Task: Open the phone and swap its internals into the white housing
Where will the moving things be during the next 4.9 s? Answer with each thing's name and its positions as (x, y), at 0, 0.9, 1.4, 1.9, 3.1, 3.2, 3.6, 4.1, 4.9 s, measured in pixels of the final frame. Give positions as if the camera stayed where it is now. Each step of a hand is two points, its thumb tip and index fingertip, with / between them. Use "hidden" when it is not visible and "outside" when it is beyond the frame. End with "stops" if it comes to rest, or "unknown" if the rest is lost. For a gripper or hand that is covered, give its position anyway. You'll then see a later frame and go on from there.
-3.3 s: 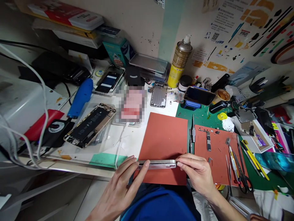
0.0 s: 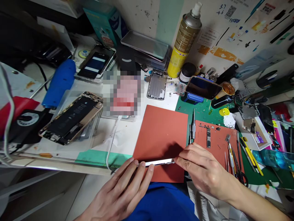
right hand: (186, 163)/(174, 163) (189, 165)/(176, 162) (181, 167)/(170, 165) (178, 170)/(168, 166) (191, 165)/(176, 162) (190, 165)/(176, 162) (192, 166)/(177, 163) (190, 164)/(176, 164) (186, 162)/(177, 167)

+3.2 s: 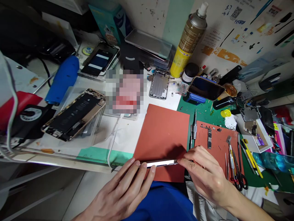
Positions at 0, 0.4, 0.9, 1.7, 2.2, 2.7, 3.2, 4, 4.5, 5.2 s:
white iPhone: (153, 164) (152, 164) (153, 164) (153, 164) (153, 164) (153, 156) stops
small metal pry blade: hidden hidden hidden hidden hidden (187, 154) (177, 155) (176, 159) stops
left hand: (139, 187)/(154, 170) (139, 185)/(154, 171) (138, 182)/(154, 171) (138, 180)/(153, 172) (137, 180)/(152, 172) (138, 163)/(149, 149) (136, 163)/(148, 147) (136, 163)/(144, 148) (137, 163)/(144, 149) (138, 166)/(146, 148)
right hand: (191, 165)/(178, 162) (193, 166)/(179, 163) (191, 164)/(178, 164) (187, 162)/(178, 166) (187, 161)/(178, 165) (189, 157)/(184, 155) (179, 150)/(173, 148) (176, 152)/(171, 153) stops

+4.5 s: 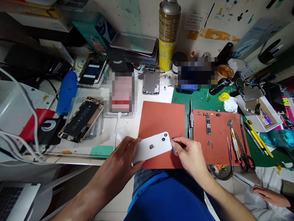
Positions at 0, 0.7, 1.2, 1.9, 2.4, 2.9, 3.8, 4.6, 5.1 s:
white iPhone: (152, 147) (150, 147) (152, 147) (158, 131) (159, 130) (158, 130) (158, 137) (159, 132) (160, 131)
small metal pry blade: (174, 147) (174, 148) (177, 153) (174, 148) (173, 149) hidden hidden hidden hidden
left hand: (138, 154)/(143, 142) (139, 157)/(142, 141) (141, 157)/(144, 137) (156, 122)/(146, 112) (158, 123)/(147, 114) (157, 123)/(147, 114) (155, 129)/(148, 120) (154, 130)/(144, 118) (154, 130)/(147, 119)
right hand: (174, 142)/(170, 144) (173, 142)/(171, 144) (177, 146)/(176, 147) (178, 153)/(173, 148) (178, 155)/(171, 149) (177, 156)/(171, 150) (175, 159)/(170, 152) (178, 154)/(172, 148) (178, 153)/(172, 147)

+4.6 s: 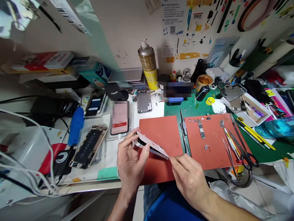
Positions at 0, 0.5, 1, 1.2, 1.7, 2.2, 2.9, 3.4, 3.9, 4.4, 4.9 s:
small metal pry blade: hidden hidden hidden hidden hidden hidden hidden hidden hidden (169, 158) (173, 150)
left hand: (147, 145)/(137, 137) (148, 145)/(139, 137) (148, 146)/(138, 138) (148, 146)/(138, 138) (146, 145)/(134, 138) (144, 145)/(133, 138) (145, 146)/(134, 137) (144, 147)/(134, 137) (141, 148)/(130, 141) (141, 149)/(128, 141) (137, 145)/(127, 141)
right hand: (174, 163)/(168, 159) (175, 163)/(167, 158) (178, 166)/(169, 160) (178, 167)/(170, 160) (178, 170)/(169, 159) (176, 172)/(168, 158) (180, 162)/(170, 162) (178, 166)/(170, 159) (178, 168)/(169, 158) (177, 169)/(169, 157) (182, 156)/(173, 152)

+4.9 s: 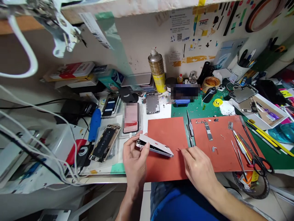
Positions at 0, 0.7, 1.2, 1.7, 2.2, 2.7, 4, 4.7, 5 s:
white iPhone: (155, 146) (166, 174) (166, 165) (166, 167) (165, 164) (166, 165) (169, 164) stops
small metal pry blade: (179, 150) (178, 155) (176, 161) (180, 160) (178, 151) (178, 152) (177, 151) (178, 153) (178, 153)
left hand: (147, 143)/(138, 138) (160, 140)/(164, 140) (165, 188)/(153, 140) (164, 174)/(156, 137) (163, 170)/(155, 139) (162, 170)/(156, 140) (164, 170)/(157, 141) (164, 167)/(157, 140) (167, 168)/(158, 140)
right hand: (189, 156)/(180, 151) (170, 174)/(151, 170) (163, 171)/(158, 146) (162, 168)/(171, 134) (170, 177)/(176, 144) (173, 181)/(173, 148) (177, 179)/(174, 148) (177, 181)/(171, 151) (177, 180)/(172, 152)

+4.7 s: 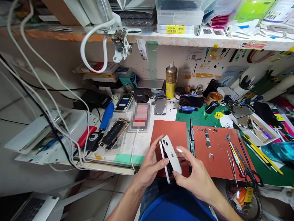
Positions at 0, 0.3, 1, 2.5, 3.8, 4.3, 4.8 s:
white iPhone: (170, 159) (171, 159) (171, 158) (158, 166) (168, 182) stops
small metal pry blade: (180, 150) (180, 151) (179, 149) (178, 148) (170, 154) stops
left hand: (167, 159)/(162, 136) (170, 159)/(164, 136) (165, 152)/(161, 137) (145, 159)/(150, 142) (161, 171)/(169, 152) (160, 171)/(168, 153) (162, 172)/(171, 155)
right hand: (176, 173)/(174, 148) (177, 174)/(174, 149) (176, 171)/(175, 149) (187, 155)/(182, 155) (182, 155)/(168, 157) (183, 154)/(168, 157) (174, 154)/(168, 159)

